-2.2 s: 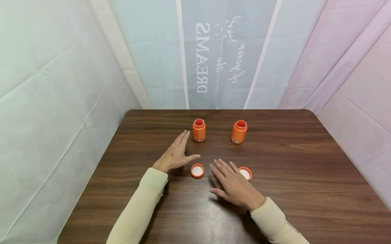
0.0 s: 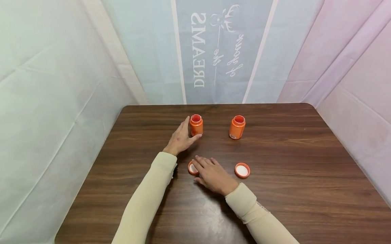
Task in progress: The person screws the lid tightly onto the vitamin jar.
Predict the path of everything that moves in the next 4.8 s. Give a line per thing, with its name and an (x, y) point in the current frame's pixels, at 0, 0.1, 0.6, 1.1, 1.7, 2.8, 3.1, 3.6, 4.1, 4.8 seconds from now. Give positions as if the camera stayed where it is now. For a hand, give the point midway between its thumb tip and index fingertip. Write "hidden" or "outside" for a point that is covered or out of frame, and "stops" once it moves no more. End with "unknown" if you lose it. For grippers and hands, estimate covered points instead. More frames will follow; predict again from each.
orange vitamin jar: (196, 126) (196, 126) (196, 126) (196, 125) (196, 126) (194, 130) (196, 133) (198, 136) (198, 141) (198, 147)
orange jar lid with white lining: (194, 168) (194, 168) (194, 168) (193, 167) (193, 167) (196, 169) (197, 169) (199, 169) (203, 170) (208, 168)
left hand: (197, 126) (197, 125) (199, 124) (199, 124) (198, 124) (198, 129) (200, 133) (201, 136) (201, 141) (201, 149)
right hand: (195, 171) (195, 172) (194, 171) (195, 170) (195, 170) (198, 172) (199, 172) (200, 171) (204, 174) (209, 173)

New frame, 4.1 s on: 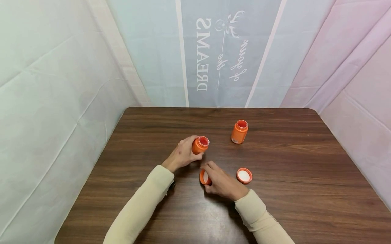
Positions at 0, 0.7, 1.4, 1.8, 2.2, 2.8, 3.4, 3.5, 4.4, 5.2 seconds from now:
orange vitamin jar: (200, 146) (200, 152) (200, 157) (200, 159) (200, 161) stops
orange jar lid with white lining: (205, 176) (210, 175) (216, 171) (217, 169) (217, 168) (216, 163) (213, 161) (212, 161) (208, 161) (207, 162)
left hand: (204, 146) (204, 155) (204, 159) (204, 161) (204, 164) stops
right hand: (206, 180) (211, 179) (217, 174) (216, 171) (218, 171) (216, 165) (214, 163) (213, 163) (208, 162) (206, 163)

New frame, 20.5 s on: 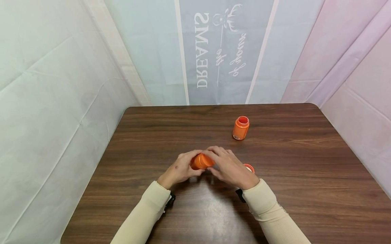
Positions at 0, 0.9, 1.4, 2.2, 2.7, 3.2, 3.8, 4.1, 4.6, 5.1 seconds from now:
orange vitamin jar: (198, 162) (198, 159) (198, 159) (199, 160) (200, 161) (200, 157) (200, 156) (201, 156) (199, 155) (198, 154)
orange jar lid with white lining: (206, 161) (206, 157) (206, 156) (207, 158) (208, 159) (207, 153) (205, 151) (203, 150) (199, 147) (197, 146)
left hand: (207, 163) (208, 160) (208, 160) (209, 161) (210, 162) (208, 158) (206, 158) (205, 157) (204, 155) (201, 154)
right hand: (207, 162) (208, 159) (208, 158) (208, 160) (208, 161) (210, 155) (211, 155) (211, 154) (209, 155) (208, 154)

